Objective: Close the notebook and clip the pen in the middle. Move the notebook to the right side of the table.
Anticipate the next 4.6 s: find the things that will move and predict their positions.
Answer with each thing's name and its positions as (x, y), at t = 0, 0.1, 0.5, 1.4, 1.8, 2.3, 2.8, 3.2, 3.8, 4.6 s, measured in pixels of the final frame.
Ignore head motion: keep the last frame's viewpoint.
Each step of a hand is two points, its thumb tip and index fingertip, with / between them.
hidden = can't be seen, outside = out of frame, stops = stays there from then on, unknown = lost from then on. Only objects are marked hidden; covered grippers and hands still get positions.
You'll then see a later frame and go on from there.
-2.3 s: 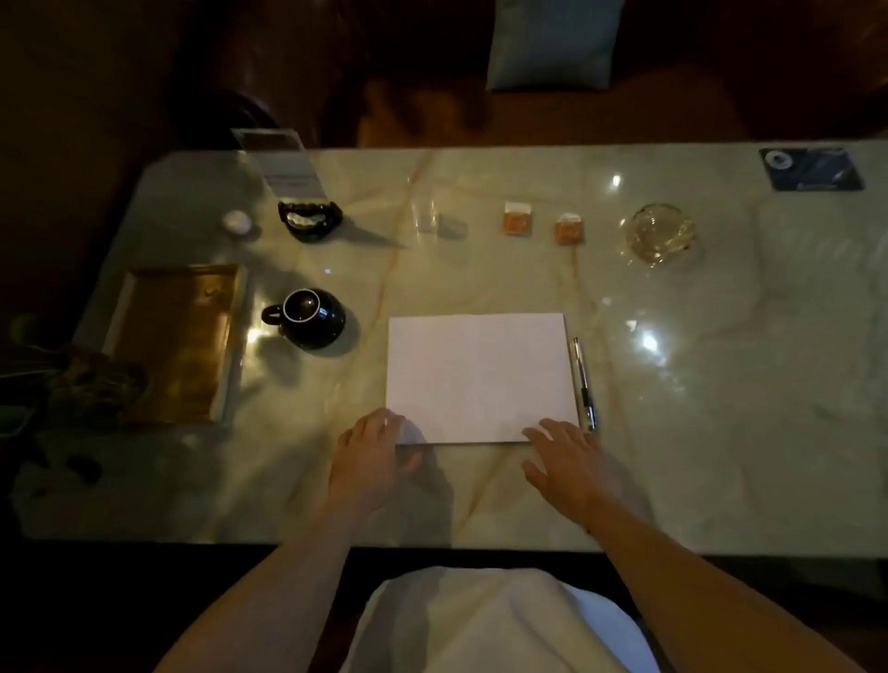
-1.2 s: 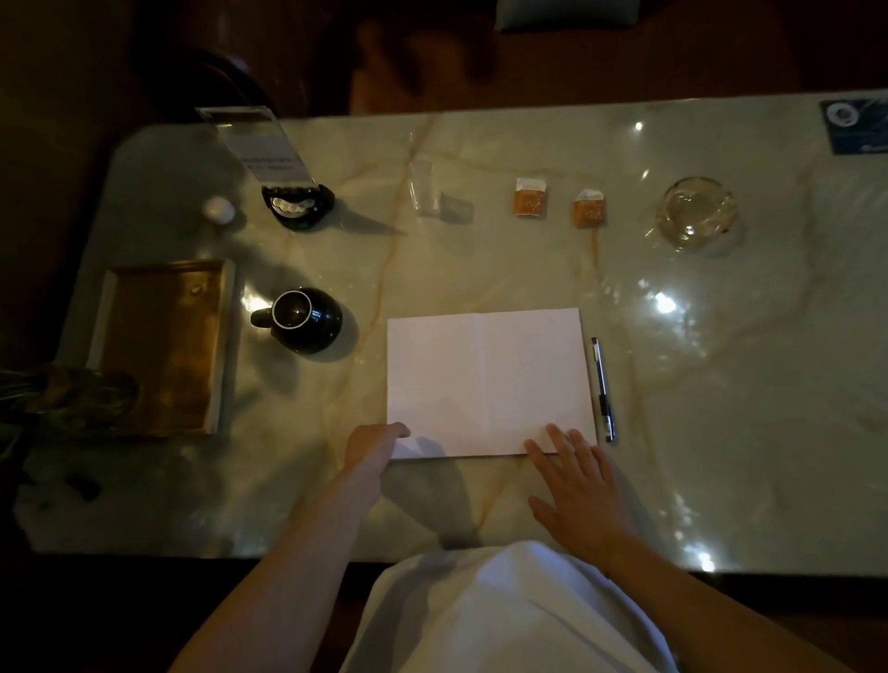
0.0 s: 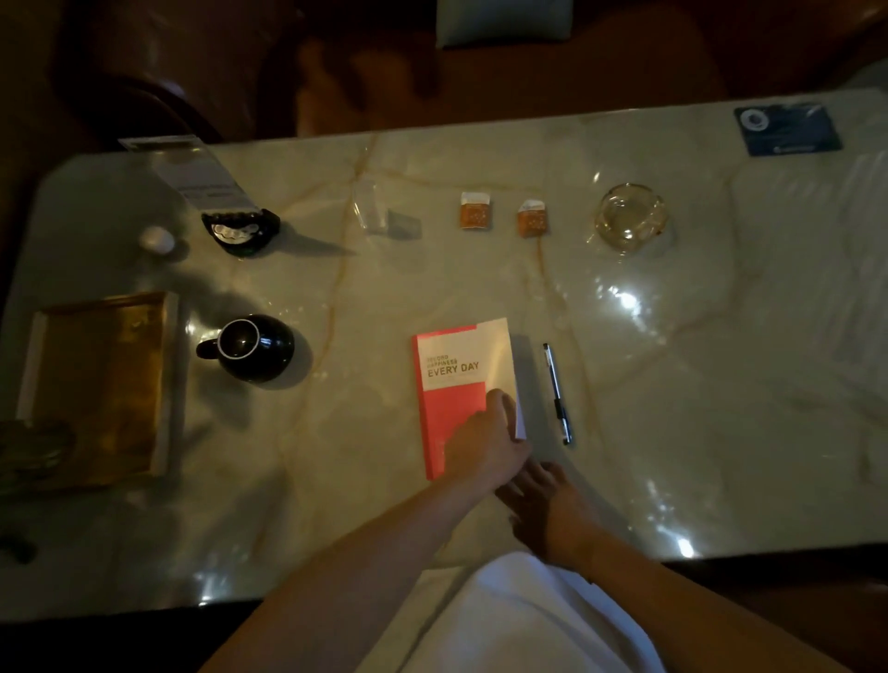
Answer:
red and white notebook: (466, 397) (469, 402) (476, 405) (478, 408) (508, 435) (512, 438) (511, 434) (510, 433) (522, 447) (589, 455)
black and silver pen: (558, 394) (558, 394) (558, 394) (556, 393) (547, 296) (491, 344) (484, 359) (486, 358) (503, 364) (523, 373)
left hand: (524, 437)/(508, 405) (532, 437)/(513, 407) (539, 440)/(511, 408) (461, 385)/(445, 340) (491, 412)/(474, 364) (494, 414)/(479, 363) (493, 403)/(475, 354) (500, 427)/(453, 400) (526, 446)/(515, 428) (567, 443)/(564, 414)
right hand: (526, 548)/(500, 502) (539, 551)/(508, 503) (560, 512)/(529, 492) (551, 383)/(560, 381) (538, 299)/(554, 249) (495, 330)/(492, 322) (491, 354)/(490, 366) (537, 424)/(549, 384) (543, 456)/(553, 417) (605, 465)/(597, 426)

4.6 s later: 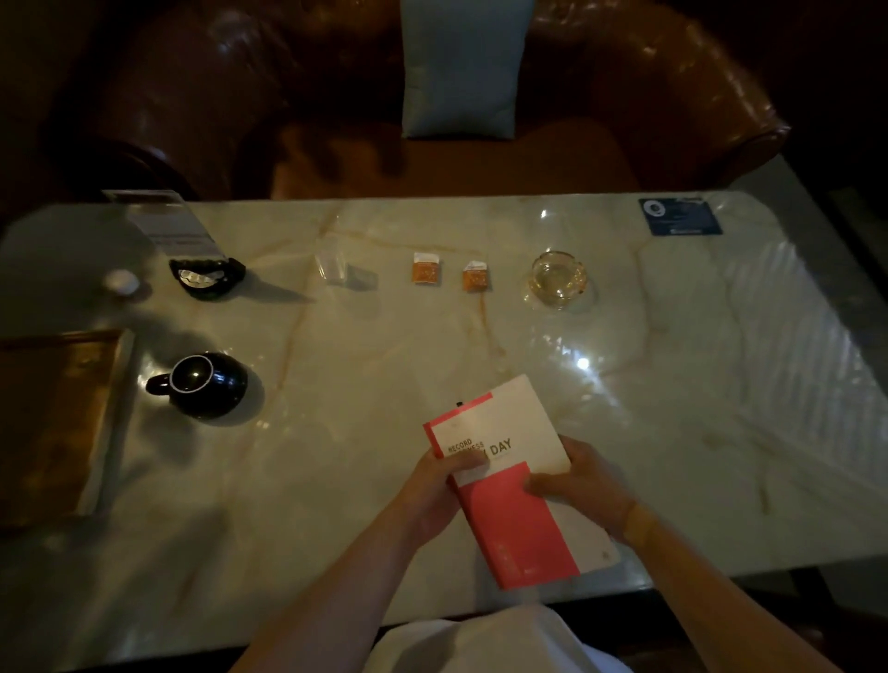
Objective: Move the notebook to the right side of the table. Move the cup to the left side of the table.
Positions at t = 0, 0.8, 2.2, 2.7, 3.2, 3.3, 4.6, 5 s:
red and white notebook: (519, 482) (705, 460) (803, 396) (786, 328) (778, 284) stops
black and silver pen: (459, 404) (633, 388) (757, 333) (760, 277) (763, 233) (763, 230) hidden hidden
left hand: (496, 467)/(498, 444) (700, 448)/(677, 429) (790, 410)/(782, 405) (775, 333)/(759, 328) (794, 324)/(765, 284) (790, 321)/(763, 280) (697, 378)/(653, 344) (639, 415)/(589, 370)
right hand: (530, 487)/(524, 452) (731, 448)/(707, 427) (837, 402)/(823, 371) (816, 332)/(818, 293) (802, 311)/(802, 275) (801, 309)/(802, 274) (767, 351)/(743, 327) (688, 400)/(671, 362)

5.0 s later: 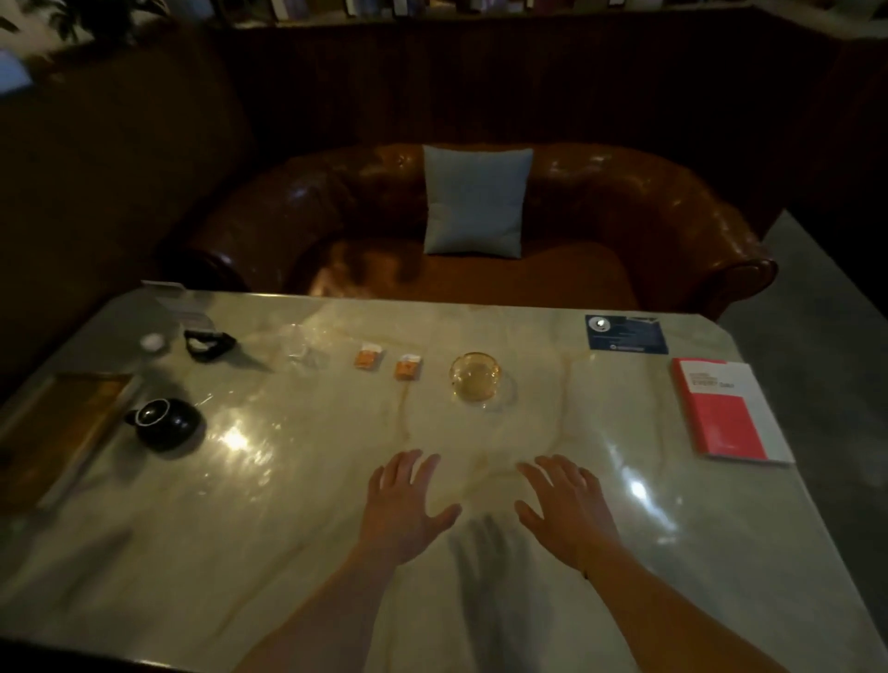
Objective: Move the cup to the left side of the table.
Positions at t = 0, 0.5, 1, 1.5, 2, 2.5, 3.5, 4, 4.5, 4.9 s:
left hand: (457, 505)/(434, 456) (381, 539)/(349, 495) (271, 524)/(242, 488) (152, 492)/(145, 472) (127, 419)/(132, 436) (149, 402)/(137, 424) (138, 413)/(136, 412) (133, 423)/(128, 412) (133, 439)/(126, 426) (133, 433)/(139, 428)
right hand: (515, 502)/(518, 463) (442, 513)/(442, 476) (343, 501)/(350, 467) (209, 482)/(230, 450) (178, 467)/(217, 428) (193, 462)/(224, 428) (200, 468)/(233, 435) stops

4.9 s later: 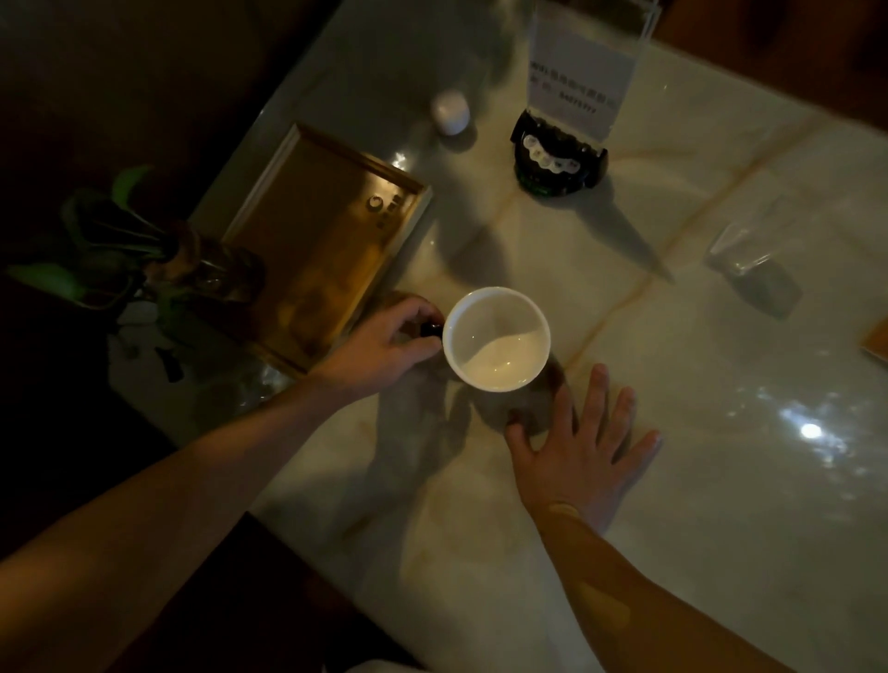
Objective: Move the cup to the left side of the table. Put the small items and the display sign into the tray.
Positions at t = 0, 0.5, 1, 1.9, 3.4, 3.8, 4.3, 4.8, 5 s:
black cup with white interior: (495, 339) (499, 343) (481, 349) (269, 435) (270, 419) stops
acrylic display sign with black base: (574, 100) (574, 100) (574, 100) (574, 100) (574, 100) (574, 100) (574, 100) (579, 123) (580, 125)
left hand: (442, 340)/(446, 326) (453, 341)/(440, 349) (428, 343)/(428, 355) (212, 415)/(225, 410) (224, 427)/(261, 394) (349, 256)/(370, 232) (422, 120)/(464, 103) (446, 117)/(471, 102) (440, 132)/(470, 105)
right hand: (516, 420)/(567, 384) (520, 424)/(573, 384) (504, 429)/(557, 396) (360, 488)/(414, 461) (404, 488)/(418, 456) (495, 364)/(512, 331) (529, 214)/(613, 155) (523, 190)/(596, 157) (523, 194)/(595, 157)

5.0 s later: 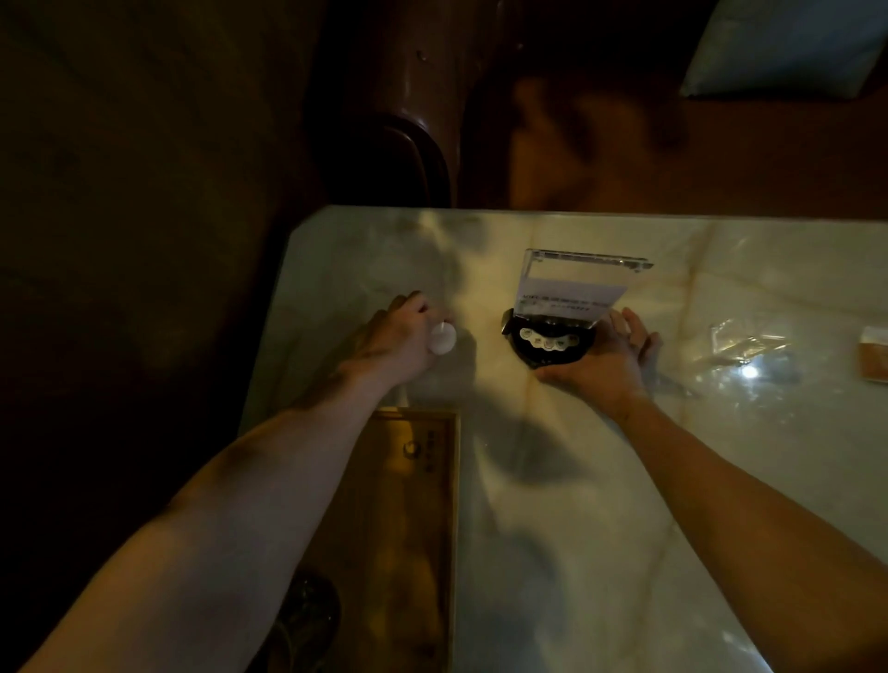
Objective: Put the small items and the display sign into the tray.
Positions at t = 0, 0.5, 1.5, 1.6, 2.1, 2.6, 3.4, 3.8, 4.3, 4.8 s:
small white rounded container: (440, 337) (438, 363) (362, 457) (345, 464) (308, 455) (323, 442) (328, 432) (327, 431) (314, 439) (315, 436)
acrylic display sign with black base: (563, 308) (573, 322) (488, 454) (465, 458) (401, 445) (381, 447) (390, 436) (390, 438) stops
left hand: (436, 354)/(449, 320) (430, 378)/(439, 347) (354, 491)/(367, 442) (338, 494)/(353, 446) (303, 485)/(306, 439) (312, 468)/(323, 425) (313, 457)/(323, 414) (315, 461)/(322, 406) (320, 489)/(303, 439) (532, 635)/(498, 576)
right hand: (537, 374)/(574, 316) (546, 398)/(582, 347) (467, 535)/(497, 437) (449, 534)/(477, 441) (403, 524)/(424, 445) (371, 507)/(410, 432) (383, 487)/(428, 413) (378, 484)/(437, 404) (458, 529)/(485, 485) outside/(745, 598)

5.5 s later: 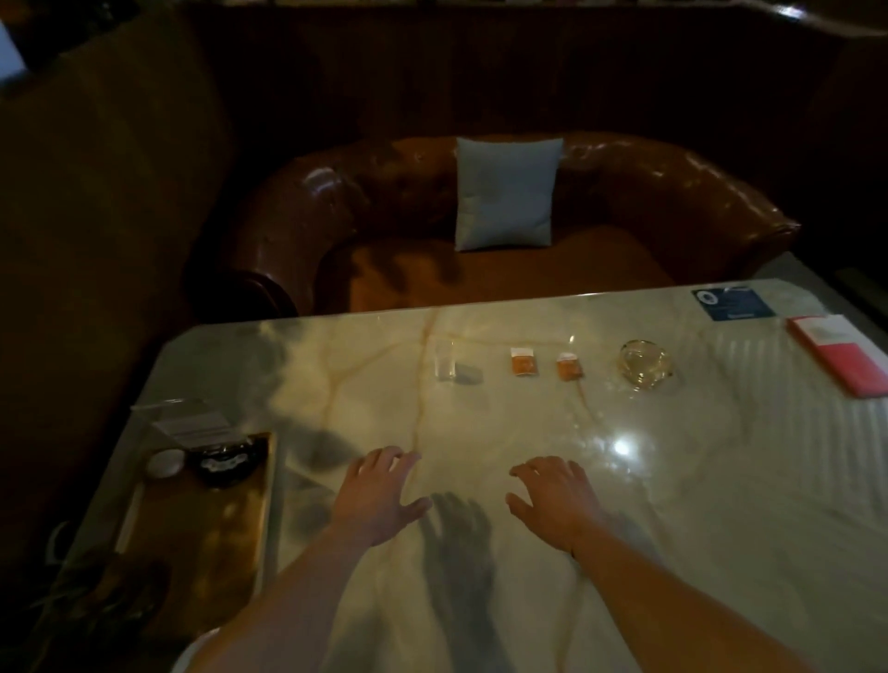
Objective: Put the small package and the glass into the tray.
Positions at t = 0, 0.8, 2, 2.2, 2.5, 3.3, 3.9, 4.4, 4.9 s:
small clear glass: (444, 361) (444, 361) (447, 378) (445, 384) (433, 399) (344, 454) (276, 492) (174, 482) (82, 470)
small orange and white packet: (522, 361) (522, 361) (524, 383) (524, 394) (508, 406) (416, 470) (363, 502) (288, 506) (220, 500)
left hand: (430, 498)/(418, 452) (438, 404)/(423, 379) (456, 391)/(436, 381) (456, 398)/(435, 386) (448, 417)/(426, 401) (355, 478)/(338, 446) (290, 517)/(272, 480) (188, 508)/(180, 474) (98, 498)/(101, 470)
right hand: (507, 491)/(510, 466) (523, 386)/(526, 363) (522, 381)/(523, 375) (519, 394)/(522, 388) (505, 410)/(505, 399) (418, 477)/(419, 455) (369, 506)/(367, 483) (286, 507)/(287, 485) (217, 501)/(234, 477)

